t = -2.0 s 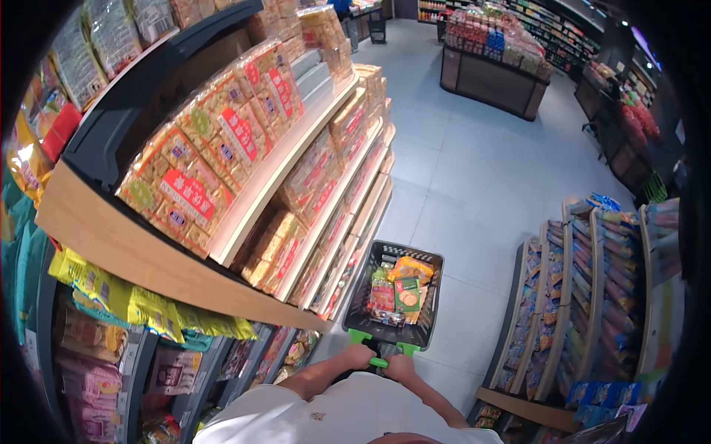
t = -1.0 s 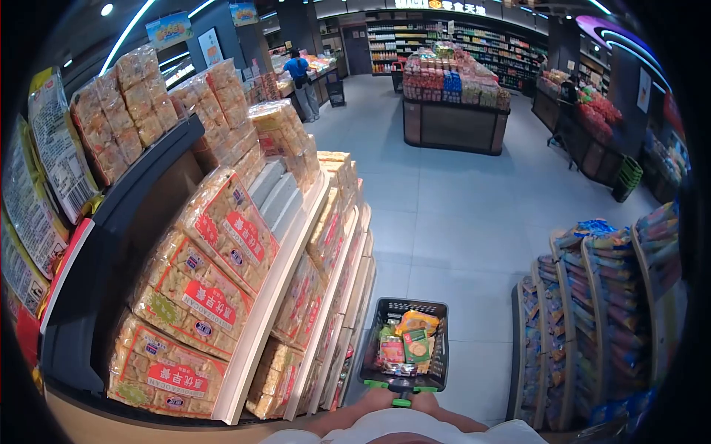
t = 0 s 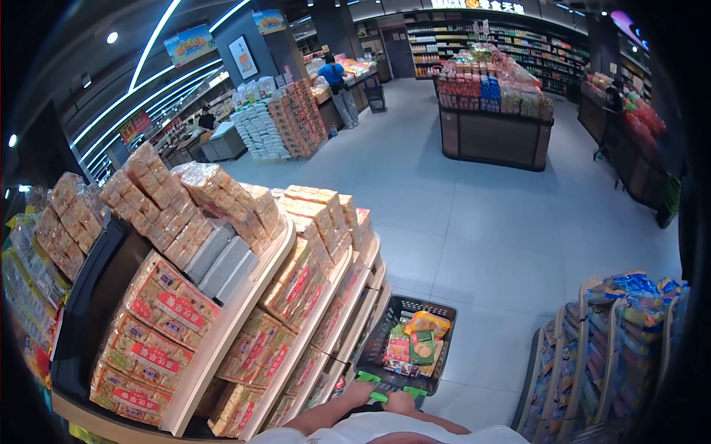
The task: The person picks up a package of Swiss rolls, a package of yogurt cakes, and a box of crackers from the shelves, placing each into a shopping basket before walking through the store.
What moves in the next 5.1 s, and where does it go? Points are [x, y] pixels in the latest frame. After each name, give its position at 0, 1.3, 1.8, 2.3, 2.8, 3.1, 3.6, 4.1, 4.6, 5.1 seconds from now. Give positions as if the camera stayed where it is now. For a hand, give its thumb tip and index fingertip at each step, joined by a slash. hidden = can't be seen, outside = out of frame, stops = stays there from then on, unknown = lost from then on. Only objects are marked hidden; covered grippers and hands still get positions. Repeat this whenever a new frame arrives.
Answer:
black wheeled shopping basket with green handle: [409, 347] [420, 290] [423, 288] [422, 297] [416, 318] [402, 345] [392, 370] [393, 361] [404, 370] [394, 392]
left hand: [373, 394]/[374, 392] [364, 387]/[356, 389] [375, 381]/[367, 383] [367, 402]/[359, 404] outside outside outside outside outside outside
right hand: [384, 402]/[390, 400] [399, 332]/[405, 333] [402, 327]/[409, 327] [404, 325]/[407, 323] [408, 333]/[411, 328] [402, 363]/[412, 358] [383, 396]/[392, 392] [377, 392]/[380, 388] [371, 397]/[373, 394] [377, 407]/[386, 406]

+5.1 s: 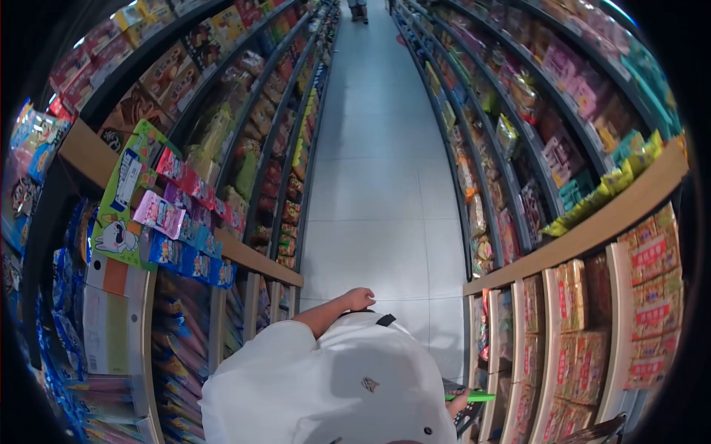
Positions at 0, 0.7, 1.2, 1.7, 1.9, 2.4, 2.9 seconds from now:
black wheeled shopping basket with green handle: [464, 406] [438, 351] [448, 333] [458, 312] [463, 296] [461, 256] [450, 198]
left hand: [377, 302]/[375, 297] [323, 256]/[322, 257] [387, 168]/[389, 168] [461, 52]/[487, 41] [475, 42]/[496, 31] [460, 47]/[467, 40] [362, 126]/[362, 128]
right hand: [473, 386]/[465, 391] [452, 336]/[450, 341] [454, 311]/[451, 316] [469, 297]/[468, 301] [470, 285]/[468, 289] [453, 244]/[451, 248] [443, 182]/[441, 190]

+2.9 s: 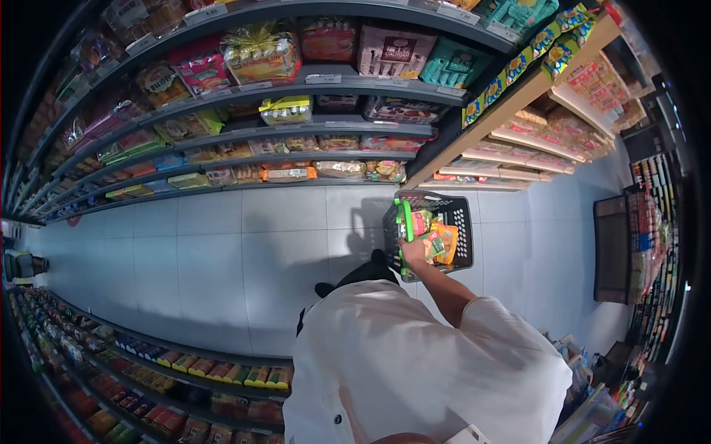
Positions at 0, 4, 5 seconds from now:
black wheeled shopping basket with green handle: [430, 233] [423, 210] [426, 210]
left hand: [292, 344]/[288, 341] [355, 152]/[359, 127] [359, 153]/[357, 125]
right hand: [402, 238]/[407, 241] [394, 218]/[397, 222] [394, 217]/[397, 221]

